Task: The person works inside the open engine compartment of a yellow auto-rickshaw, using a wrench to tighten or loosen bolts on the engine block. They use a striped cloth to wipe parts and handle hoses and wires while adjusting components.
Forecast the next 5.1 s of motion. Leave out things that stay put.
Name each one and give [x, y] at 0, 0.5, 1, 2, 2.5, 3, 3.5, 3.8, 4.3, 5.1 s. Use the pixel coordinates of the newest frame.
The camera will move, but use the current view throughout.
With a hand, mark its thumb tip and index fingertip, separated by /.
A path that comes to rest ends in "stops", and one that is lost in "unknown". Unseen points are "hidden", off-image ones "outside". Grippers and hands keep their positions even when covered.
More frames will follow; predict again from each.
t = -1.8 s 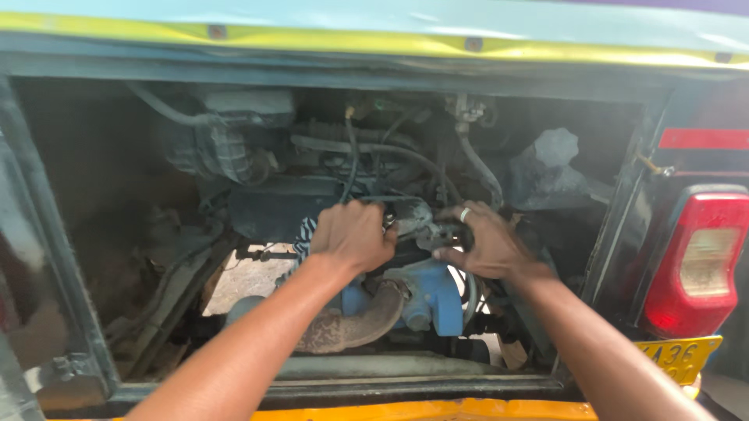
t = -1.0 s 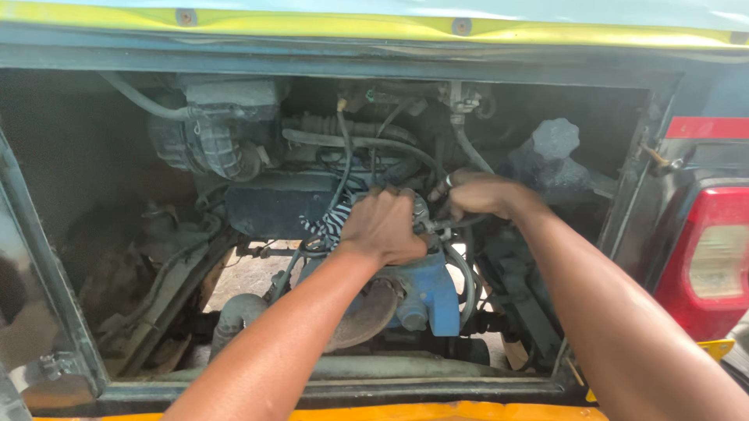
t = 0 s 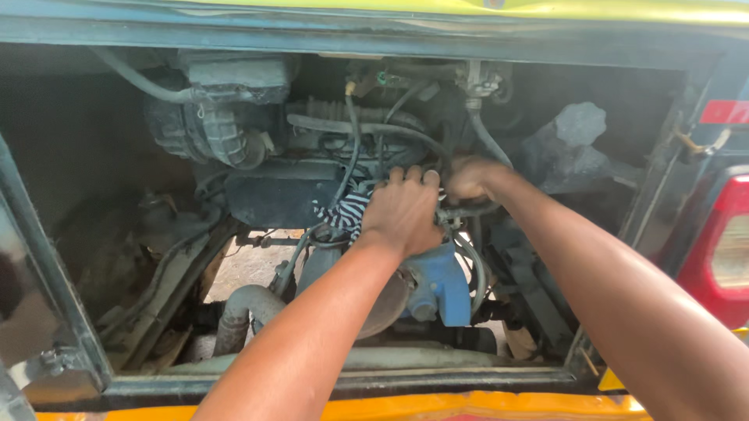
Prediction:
small silver open-ended wrench: hidden hidden hidden outside outside [561, 411] [500, 271] [500, 269] [505, 260] [489, 255]
left hand: [434, 230]/[424, 184] [518, 272]/[517, 254] [576, 393]/[575, 390] outside outside [618, 392]/[598, 371] [473, 262]/[460, 233] [460, 262]/[437, 236] [451, 241]/[431, 230] [448, 248]/[433, 232]
right hand: [454, 199]/[447, 190] [521, 229]/[482, 236] [600, 383]/[550, 380] outside outside [549, 397]/[539, 395] [500, 262]/[499, 267] [506, 253]/[505, 253] [506, 248]/[511, 251] [492, 247]/[482, 253]

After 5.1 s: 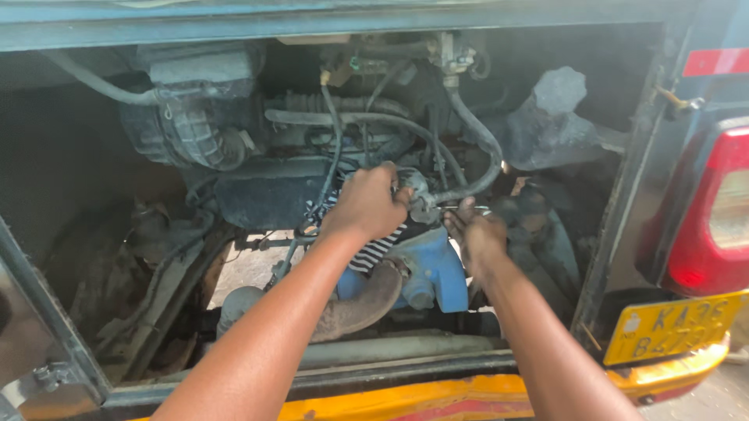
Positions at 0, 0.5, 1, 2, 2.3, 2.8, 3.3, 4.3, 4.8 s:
left hand: [407, 193]/[394, 182] [435, 220]/[391, 173] [437, 223]/[393, 150] stops
right hand: [466, 201]/[457, 209] [476, 201]/[473, 204] [449, 206]/[461, 209] [474, 202]/[476, 200] [458, 201]/[469, 202] [457, 211]/[464, 213] [445, 223]/[451, 213] [478, 201]/[471, 203] [478, 204]/[465, 208]

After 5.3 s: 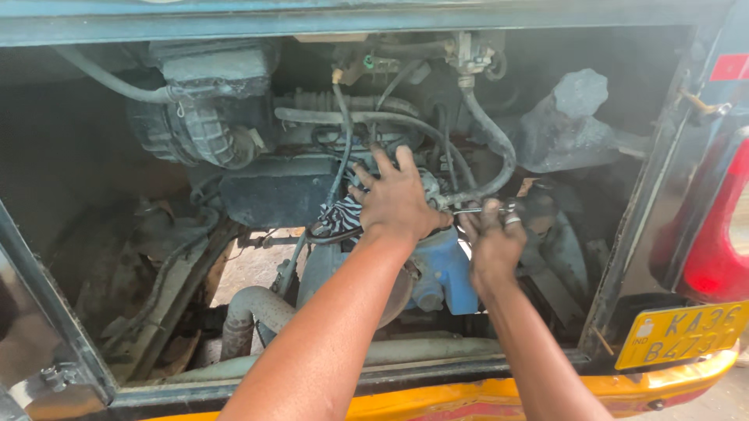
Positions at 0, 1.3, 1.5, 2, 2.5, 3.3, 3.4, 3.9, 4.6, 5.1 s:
right hand: [492, 203]/[484, 203] [494, 201]/[487, 204] [482, 201]/[480, 202] [478, 203]/[474, 205] [467, 196]/[462, 194] [480, 199]/[479, 196] [473, 199]/[474, 194] [470, 200]/[481, 203] [456, 210]/[467, 213] [461, 204]/[469, 200]

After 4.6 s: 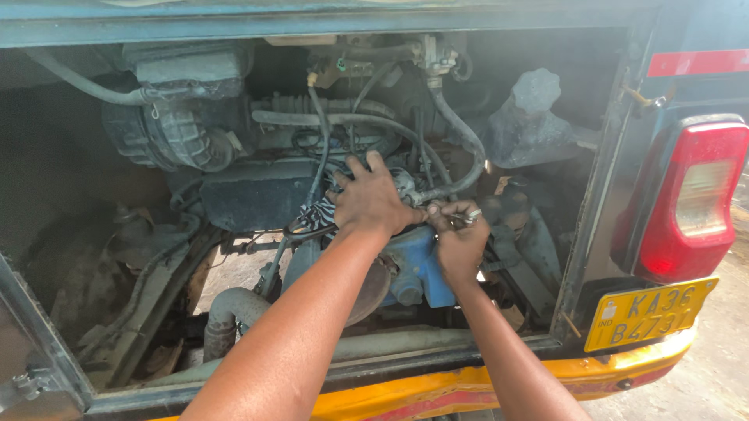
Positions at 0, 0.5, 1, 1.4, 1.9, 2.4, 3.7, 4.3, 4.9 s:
small silver open-ended wrench: [454, 215] [456, 207] [454, 202] [462, 211] [457, 217] [456, 216] [455, 208] [455, 206] [487, 200]
right hand: [432, 209]/[443, 211] [437, 204]/[445, 199] [457, 195]/[458, 191] [453, 202]/[467, 202] [433, 207]/[445, 211] [438, 205]/[451, 212] [444, 200]/[439, 202] [456, 200]/[450, 195] [477, 200]/[479, 189]

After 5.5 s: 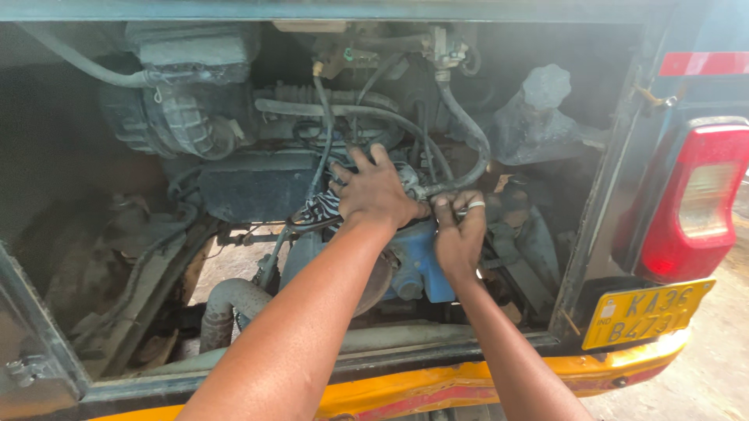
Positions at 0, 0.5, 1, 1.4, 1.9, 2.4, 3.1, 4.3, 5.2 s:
small silver open-ended wrench: [460, 212] [460, 216] [450, 203] [440, 207] hidden hidden hidden hidden hidden
right hand: [441, 199]/[453, 204] [448, 204]/[460, 208] [445, 196]/[444, 186] [450, 204]/[444, 198] [438, 204]/[435, 205] [435, 206]/[429, 206] [436, 202]/[431, 204] [432, 200]/[430, 198] [432, 198]/[434, 185]

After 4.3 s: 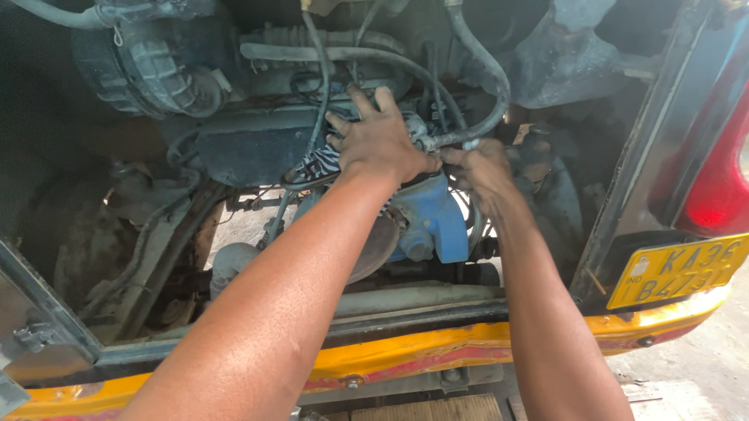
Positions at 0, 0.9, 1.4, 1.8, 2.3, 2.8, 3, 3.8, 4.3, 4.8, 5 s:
right hand: [444, 155]/[441, 153] [443, 153]/[446, 138] [439, 154]/[439, 140] [443, 157]/[451, 132] [441, 155]/[439, 141] [442, 157]/[445, 138] stops

